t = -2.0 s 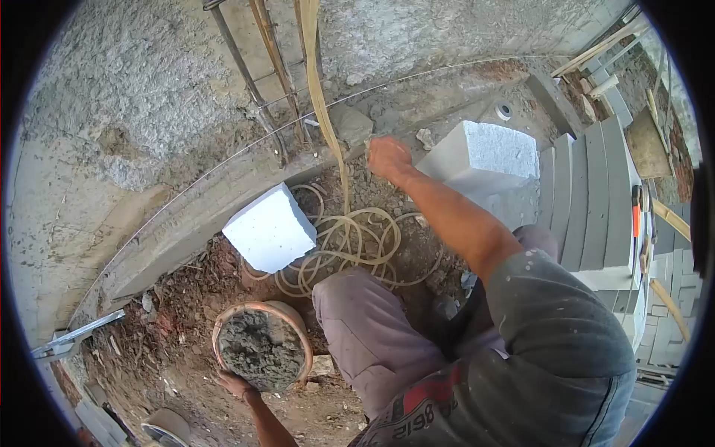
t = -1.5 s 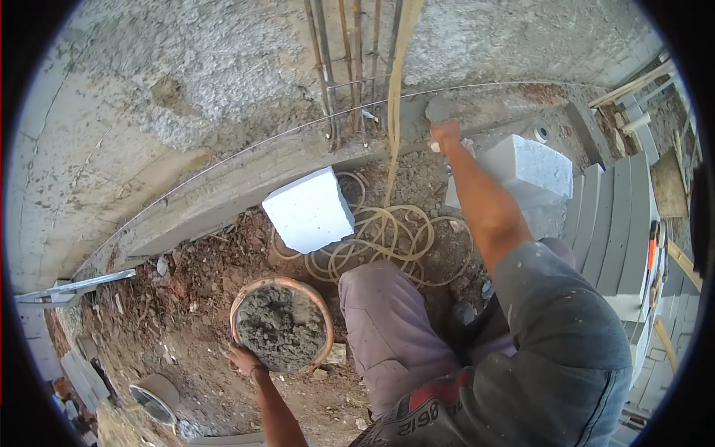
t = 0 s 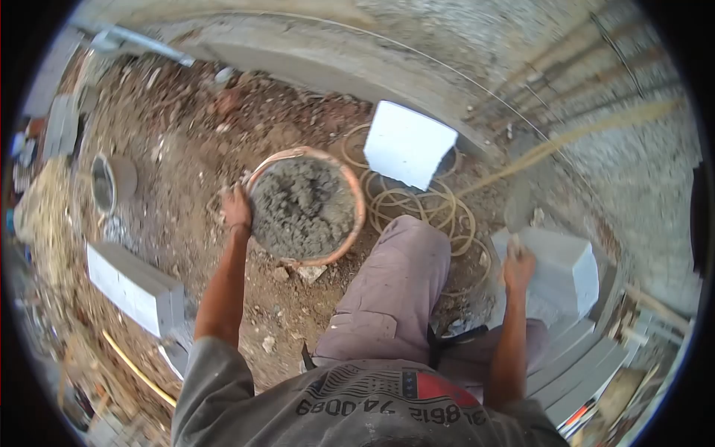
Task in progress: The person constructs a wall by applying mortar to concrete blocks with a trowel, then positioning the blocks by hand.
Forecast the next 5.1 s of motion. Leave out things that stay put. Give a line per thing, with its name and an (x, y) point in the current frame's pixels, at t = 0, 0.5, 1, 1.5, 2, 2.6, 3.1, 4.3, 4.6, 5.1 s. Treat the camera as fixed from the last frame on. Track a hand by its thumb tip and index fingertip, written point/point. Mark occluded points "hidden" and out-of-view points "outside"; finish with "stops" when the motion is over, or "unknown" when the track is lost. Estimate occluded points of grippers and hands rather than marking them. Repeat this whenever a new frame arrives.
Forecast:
steel trowel with wooden handle: (516, 219) (361, 171) (343, 214) (330, 227) (326, 229) (494, 234) (670, 331) (573, 216) (568, 202) (579, 222)
left hand: (239, 186)/(231, 183) (241, 188)/(256, 188) (244, 189)/(255, 191) (243, 186)/(257, 185) (240, 182)/(253, 176) (236, 194)/(231, 182) (441, 178)/(410, 167) (479, 295)/(457, 286) (491, 302)/(472, 295) (493, 293)/(478, 289)
right hand: (509, 242)/(512, 249) (411, 192)/(415, 180) (373, 229)/(380, 225) (341, 235)/(359, 244) (344, 244)/(351, 245) (500, 282)/(490, 276) unknown

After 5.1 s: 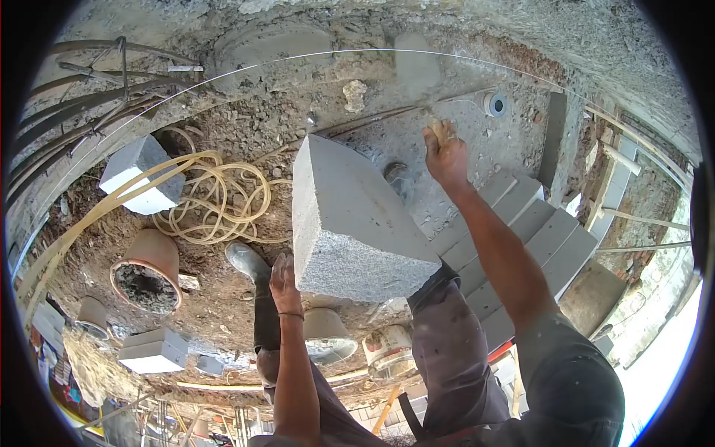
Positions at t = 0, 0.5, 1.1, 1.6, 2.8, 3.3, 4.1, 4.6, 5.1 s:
steel trowel with wooden handle: (421, 80) (427, 63) (462, 85) (472, 90) (464, 119) (463, 163) (438, 132) (364, 104) (413, 149)
white spool of string: (495, 105) (495, 105) (495, 105) (495, 105) (495, 105) (484, 181) (397, 142) hidden hidden
left hand: (289, 265)/(284, 254) (282, 261)/(280, 249) (285, 260)/(287, 248) (280, 256)/(286, 245) (252, 271)/(266, 262) (275, 280)/(288, 271) (286, 267)/(288, 256) (285, 261)/(289, 248) (286, 261)/(294, 248)
right hand: (422, 129)/(434, 119) (423, 97)/(424, 101) (467, 117)/(470, 124) (467, 103)/(451, 115) (492, 143)/(487, 134) (467, 195)/(470, 182) (435, 173)/(441, 167) (372, 139)/(379, 123) (423, 177)/(426, 164)

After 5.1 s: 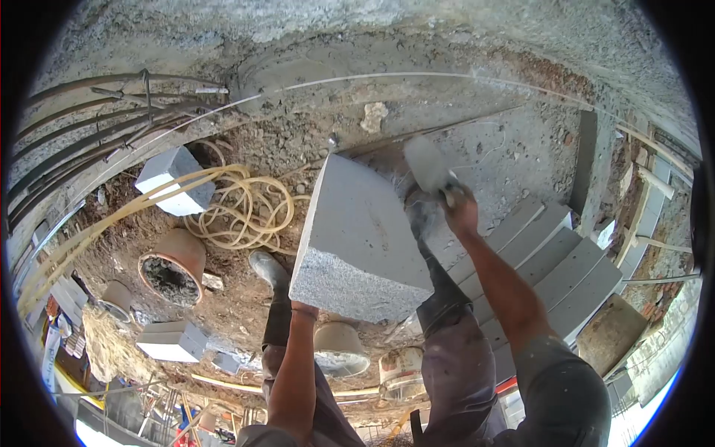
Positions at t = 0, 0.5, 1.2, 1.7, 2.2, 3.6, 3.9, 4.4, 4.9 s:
steel trowel with wooden handle: (431, 172) (451, 149) (355, 98) (435, 114) (455, 125) (465, 104) (458, 104) (445, 101) (294, 110)
left hand: (301, 272)/(311, 261) (309, 265)/(315, 258) (295, 257)/(301, 249) (293, 255)/(303, 250) (291, 255)/(305, 249) (301, 266)/(308, 256) (300, 262)/(311, 256) (295, 262)/(309, 253) (286, 254)/(299, 247)
right hand: (441, 201)/(444, 187) (458, 189)/(461, 187) (366, 138)/(372, 139) (443, 158)/(446, 162) (474, 166)/(476, 148) (476, 139)/(476, 118) (478, 141)/(477, 123) (462, 147)/(467, 134) (333, 138)/(339, 122)

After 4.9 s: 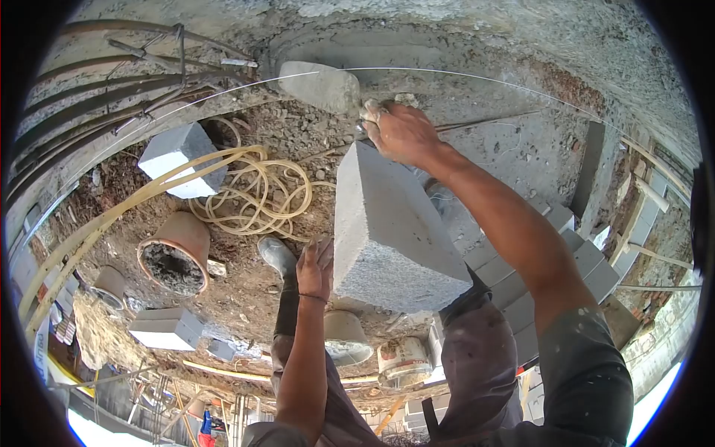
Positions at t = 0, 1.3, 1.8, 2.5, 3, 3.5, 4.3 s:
steel trowel with wooden handle: (335, 93) (395, 94) (487, 110) (449, 100) (375, 93) (490, 93) (307, 84)
right hand: (376, 126)/(381, 111) (421, 130)/(422, 119) (505, 147)/(504, 146) (463, 138)/(461, 141) (390, 118)/(387, 118) (485, 123)/(482, 129) (325, 109)/(342, 113)

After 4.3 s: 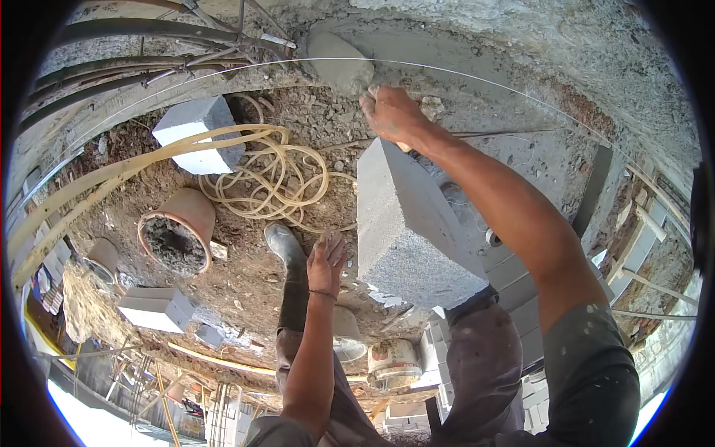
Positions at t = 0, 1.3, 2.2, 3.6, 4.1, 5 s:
steel trowel with wooden handle: (347, 72) (175, 263) (185, 250) (552, 174) (562, 123) (571, 129)
left hand: (320, 239)/(329, 231) (253, 276)/(266, 261) (255, 277)/(264, 268) (307, 294)/(301, 284) (346, 350)/(324, 332) (358, 347)/(335, 327)
right hand: (363, 99)/(377, 106) (178, 279)/(185, 269) (190, 261)/(199, 250) (543, 203)/(540, 200) (549, 157)/(553, 150) (563, 151)/(556, 155)

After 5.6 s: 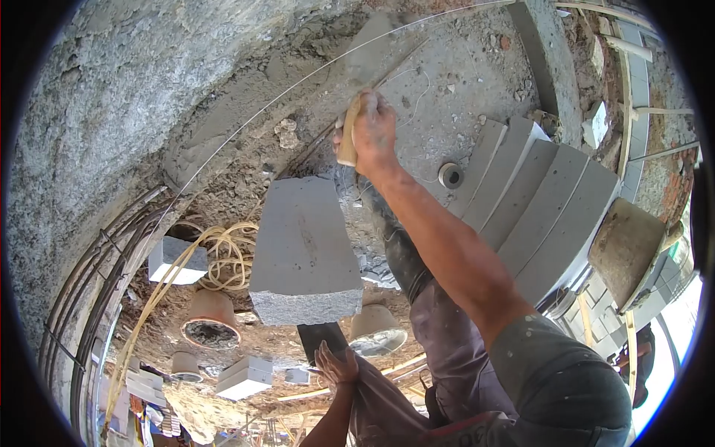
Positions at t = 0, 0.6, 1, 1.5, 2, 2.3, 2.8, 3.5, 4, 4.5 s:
steel trowel with wooden handle: (368, 65) (321, 73) (377, 49) (255, 123) (372, 48) (342, 85) (437, 277) (214, 348) (210, 337) (216, 358)
left hand: (350, 350)/(323, 341) (348, 351)/(321, 342) (349, 351)/(321, 342) (350, 352)/(323, 343) (349, 353)/(321, 345) (339, 362)/(313, 356) (328, 377)/(308, 370) (311, 391)/(297, 382) unknown
right hand: (357, 90)/(348, 100) (333, 108)/(337, 111) (385, 83)/(390, 91) (276, 145)/(284, 144) (383, 78)/(387, 90) (351, 120)/(359, 124) (438, 332)/(449, 302) (225, 357)/(227, 349) (219, 344)/(220, 335) (233, 371)/(231, 355)

